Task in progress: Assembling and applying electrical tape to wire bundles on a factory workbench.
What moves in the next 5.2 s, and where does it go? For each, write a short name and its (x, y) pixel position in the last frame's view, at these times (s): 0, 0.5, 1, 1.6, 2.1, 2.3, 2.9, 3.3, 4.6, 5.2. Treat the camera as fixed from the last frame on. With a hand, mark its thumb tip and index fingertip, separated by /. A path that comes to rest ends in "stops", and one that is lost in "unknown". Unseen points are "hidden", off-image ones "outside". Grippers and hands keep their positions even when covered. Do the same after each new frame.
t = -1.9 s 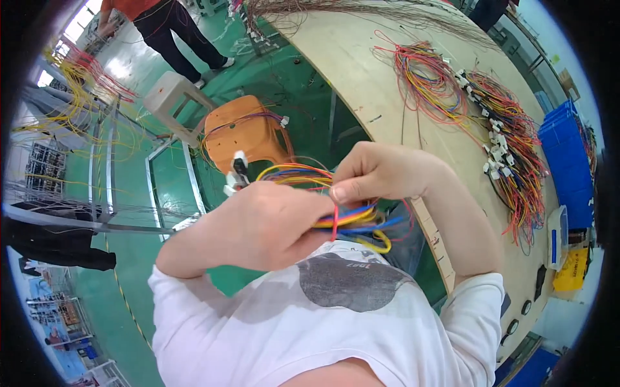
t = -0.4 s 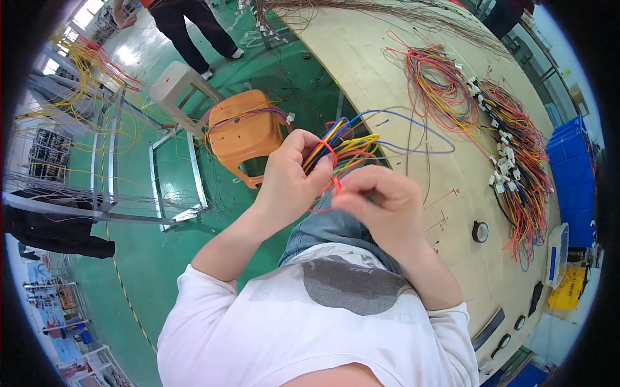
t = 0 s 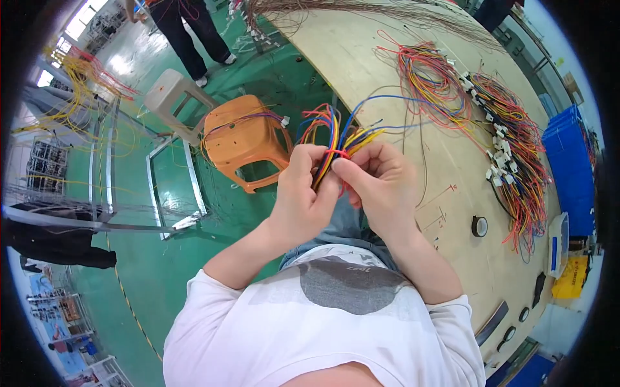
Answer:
coiled multicolored wire bundle: (334, 153) (344, 152) (361, 167) (370, 192) (381, 242) (356, 256) (289, 56) (494, 100) (480, 80) (480, 80)
multicolored wire harness with white connectors: (242, 118) (242, 118) (242, 118) (242, 118) (242, 118) (242, 118) (242, 118) (242, 118) (193, 178) (360, 247)
left hand: (335, 170)/(327, 157) (349, 179)/(339, 157) (360, 181)/(352, 170) (374, 188)/(381, 195) (379, 253)/(387, 255) (331, 278)/(334, 276) (323, 18)/(314, 25) (505, 133)/(494, 122) (201, 169)/(205, 175) (339, 251)/(340, 273)
right hand: (341, 163)/(354, 165) (355, 160)/(361, 156) (374, 140)/(372, 139) (419, 93)/(415, 124) (512, 156)/(514, 200) (495, 241)/(488, 286) (448, 268)/(464, 261) (448, 279)/(458, 275) (483, 241)/(492, 235) (446, 200)/(449, 169)

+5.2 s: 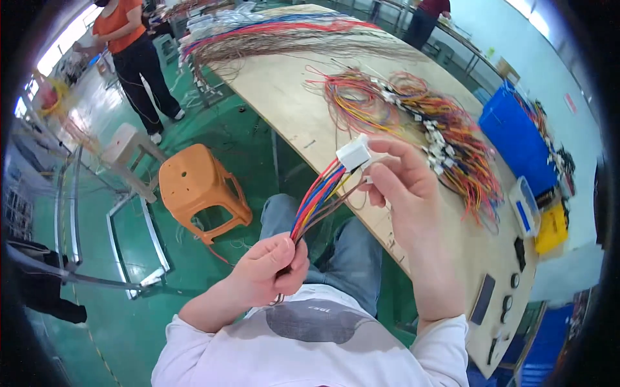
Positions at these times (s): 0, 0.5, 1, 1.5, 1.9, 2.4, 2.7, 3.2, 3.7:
multicolored wire harness with white connectors: (302, 223) (329, 235) (321, 243) (303, 238) (301, 254) (343, 238) (367, 227) (394, 227) (399, 229)
black electrical tape roll: (434, 215) (434, 215) (434, 215) (434, 215) (434, 215) (434, 215) (432, 220) (411, 244) (410, 262)
left hand: (287, 240)/(295, 267) (319, 237)/(328, 252) (302, 231)/(305, 231) (295, 211)/(298, 216) (287, 231)/(288, 237) (322, 221)/(321, 216) (400, 245)/(404, 235) (400, 232)/(401, 233) (397, 230)/(395, 229)
right hand: (377, 171)/(372, 146) (378, 225)/(387, 213) (388, 236)/(392, 227) (394, 244)/(397, 232) (419, 223)/(419, 215) (425, 227)/(429, 216) (434, 234)/(439, 225) (413, 255)/(416, 248) (404, 249)/(402, 259)

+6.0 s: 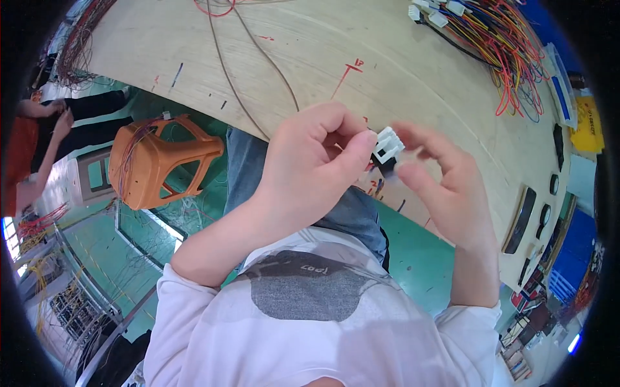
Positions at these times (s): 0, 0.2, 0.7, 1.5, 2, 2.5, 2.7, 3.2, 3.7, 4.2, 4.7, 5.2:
multicolored wire harness with white connectors: (370, 160) (360, 161) (334, 180) (333, 187) (303, 229) (342, 213) (335, 237) (296, 162) (365, 185) (323, 211) (321, 223) (337, 241)
black electrical tape roll: (386, 168) (381, 178) (372, 178) (343, 147) (319, 142) (290, 308) (288, 321) (322, 260) (375, 231) (348, 210) (344, 221) (337, 215)
left hand: (371, 143)/(365, 150) (365, 137)/(358, 146) (343, 148)/(347, 136) (365, 198)/(338, 110) (315, 156)/(349, 141) (321, 293)/(319, 251) (302, 290)/(307, 276) (323, 261)/(325, 216) (357, 203)/(356, 173) (328, 209)/(331, 186) (323, 219)/(327, 197) (338, 221)/(340, 198)
right hand: (404, 161)/(398, 162) (387, 154)/(386, 142) (376, 148)/(371, 147) (373, 187)/(374, 185) (361, 251)/(372, 225) (368, 215)/(370, 213) (360, 221)/(361, 224) (322, 148)/(319, 154) (388, 172)/(387, 172) (506, 221)/(532, 229) (508, 212)/(531, 213) (360, 228)/(367, 211)

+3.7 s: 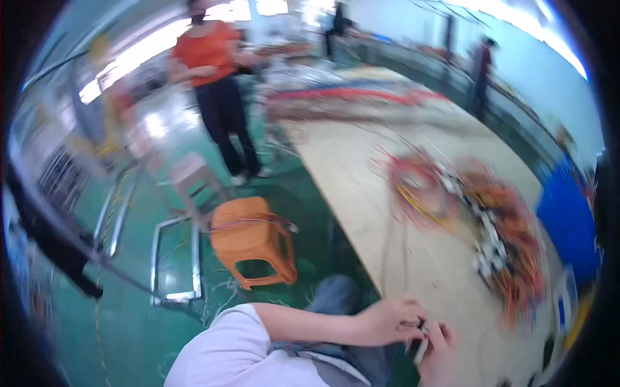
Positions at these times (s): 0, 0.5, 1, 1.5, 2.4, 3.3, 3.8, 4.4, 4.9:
multicolored wire harness with white connectors: (421, 327) (393, 334) (389, 339) (398, 346) (405, 336) (408, 329) (405, 328) (401, 331) (389, 331)
black electrical tape roll: (418, 348) (402, 340) (396, 346) (401, 336) (411, 313) (402, 331) (397, 341) (400, 331) (403, 310)
left hand: (416, 332)/(424, 317) (395, 334)/(404, 323) (390, 338)/(400, 327) (399, 341)/(406, 330) (406, 319)/(418, 315) (412, 334)/(406, 321) (404, 334)/(405, 329) (400, 341)/(407, 319) (407, 314)/(406, 323)
right hand: (433, 325)/(431, 327) outside outside (419, 337)/(419, 337) (420, 343)/(423, 345) (420, 316)/(422, 316) (442, 370)/(425, 343) (413, 320)/(418, 310) (406, 332)/(415, 330)

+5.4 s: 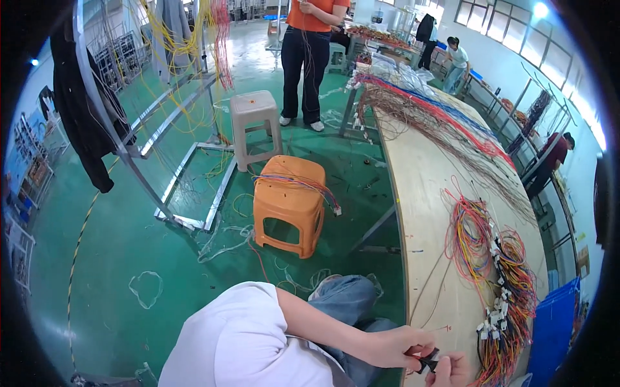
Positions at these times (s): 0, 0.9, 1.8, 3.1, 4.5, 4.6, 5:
multicolored wire harness with white connectors: (419, 359) (420, 354) (405, 348) (429, 339) (422, 345) (408, 348) (412, 341)
black electrical tape roll: (428, 360) (432, 342) (411, 343) (414, 340) (408, 354) (415, 345) (413, 311)
left hand: (415, 366)/(423, 353) (423, 363)/(438, 339) (402, 365)/(420, 329) (418, 332)/(423, 333) (418, 350)/(420, 341) (409, 361)/(426, 332) (416, 314)/(416, 314)
right hand: (445, 354)/(444, 358) (443, 358)/(445, 355) (421, 349)/(428, 348) (451, 334)/(449, 344) (428, 342)/(426, 344) (427, 345)/(426, 347) (426, 348)/(428, 353)

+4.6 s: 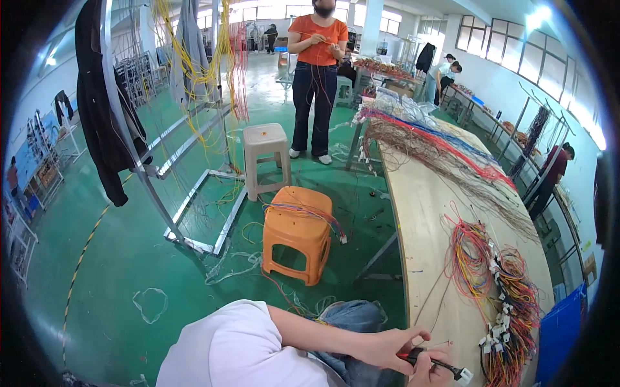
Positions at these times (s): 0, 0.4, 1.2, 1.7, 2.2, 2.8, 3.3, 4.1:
black electrical tape roll: (416, 355) (412, 321) (406, 347) (414, 351) (405, 363) (407, 327) (411, 350) (412, 344)
left hand: (410, 369)/(426, 343) (415, 323)/(415, 324) (412, 366)/(422, 344) (410, 368)/(421, 358) (407, 356)/(405, 353) (413, 321)/(412, 332) (403, 368)/(420, 341) (414, 362)/(422, 350)
right hand: (426, 351)/(426, 354) (426, 354)/(428, 359) (436, 362)/(434, 367) (435, 358)/(433, 363) (440, 356)/(440, 358) (424, 357)/(425, 361) (429, 356)/(425, 359) (434, 349)/(426, 356)

